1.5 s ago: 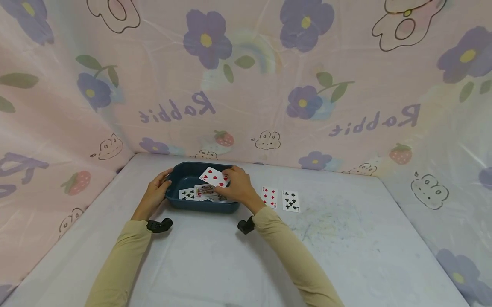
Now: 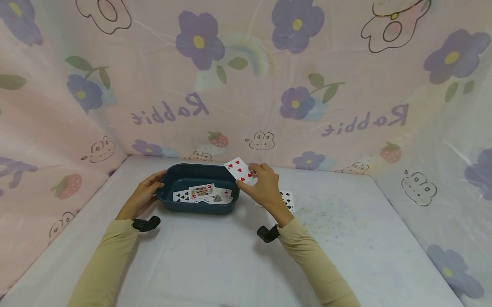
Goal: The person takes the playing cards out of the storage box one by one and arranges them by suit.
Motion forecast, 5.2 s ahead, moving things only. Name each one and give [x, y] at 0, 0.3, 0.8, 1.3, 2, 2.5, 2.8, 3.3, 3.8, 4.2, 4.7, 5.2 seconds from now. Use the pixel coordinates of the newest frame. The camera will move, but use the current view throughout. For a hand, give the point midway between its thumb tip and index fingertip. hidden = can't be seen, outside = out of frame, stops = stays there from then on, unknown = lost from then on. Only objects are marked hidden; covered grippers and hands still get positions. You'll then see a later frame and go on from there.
five of hearts playing card: [241, 171] [258, 170] [285, 174] [311, 180] [318, 191] [316, 194] [314, 198] [312, 203] stops
right hand: [244, 175] [261, 174] [289, 178] [317, 184] [325, 196] [322, 200] [320, 205] [317, 210] [319, 210] [321, 207] [317, 195] [305, 182]

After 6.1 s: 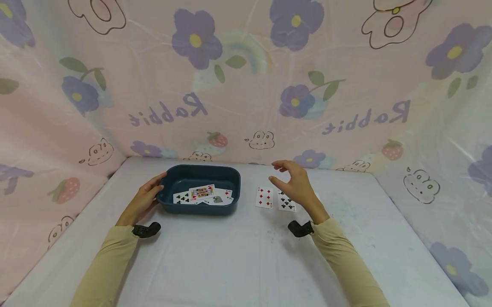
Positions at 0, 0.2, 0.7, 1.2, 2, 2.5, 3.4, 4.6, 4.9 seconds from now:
right hand: [274, 172] [264, 171] [240, 174] [223, 178] [208, 188] [209, 191] [207, 194] [206, 186] [205, 185]

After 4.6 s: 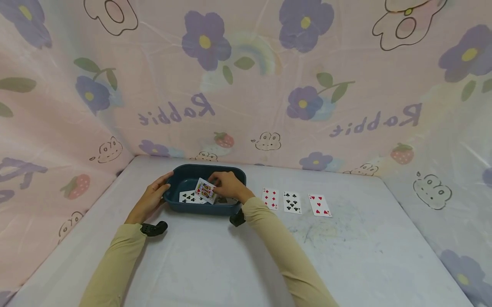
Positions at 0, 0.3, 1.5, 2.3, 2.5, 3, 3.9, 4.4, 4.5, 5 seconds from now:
king of hearts playing card: [205, 189] [204, 188] [217, 170] [245, 169] [253, 170] [277, 173] [326, 196] [335, 215] [336, 218] [334, 227]
right hand: [212, 186] [211, 184] [226, 174] [255, 172] [264, 173] [289, 178] [339, 201] [348, 219] [348, 221] [346, 231]

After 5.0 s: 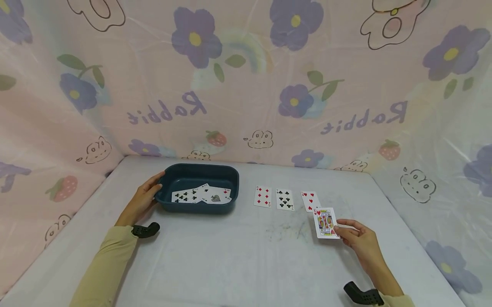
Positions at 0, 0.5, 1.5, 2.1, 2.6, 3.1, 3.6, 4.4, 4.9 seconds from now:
king of hearts playing card: [326, 223] [324, 227] [321, 232] stops
right hand: [337, 226] [336, 230] [336, 235] [333, 219] [318, 203] [294, 191] [272, 186] [247, 177] [232, 179]

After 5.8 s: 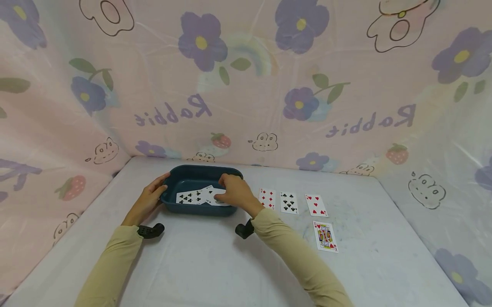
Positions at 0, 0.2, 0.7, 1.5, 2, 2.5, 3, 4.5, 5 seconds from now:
ace of spades playing card: [217, 200] [215, 200] [213, 199] [216, 199] [214, 198] [215, 197] [214, 196] [215, 185] [219, 179]
right hand: [219, 191] [217, 195] [215, 196] [220, 197] [216, 199] [215, 198] [214, 195] [221, 178] [228, 174]

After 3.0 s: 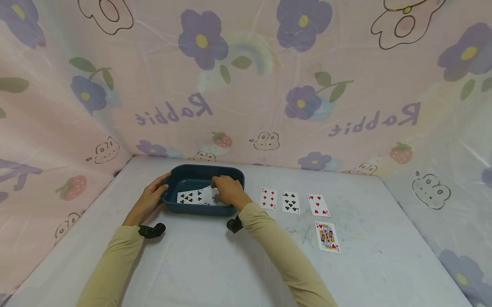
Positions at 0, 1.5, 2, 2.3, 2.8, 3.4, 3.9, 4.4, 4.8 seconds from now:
ace of spades playing card: [215, 195] [216, 184] [220, 179] [227, 178] [248, 171] [280, 169] [307, 170] [336, 175] [348, 181]
right hand: [215, 195] [222, 178] [229, 174] [237, 172] [259, 168] [293, 165] [322, 165] [350, 171] [363, 177]

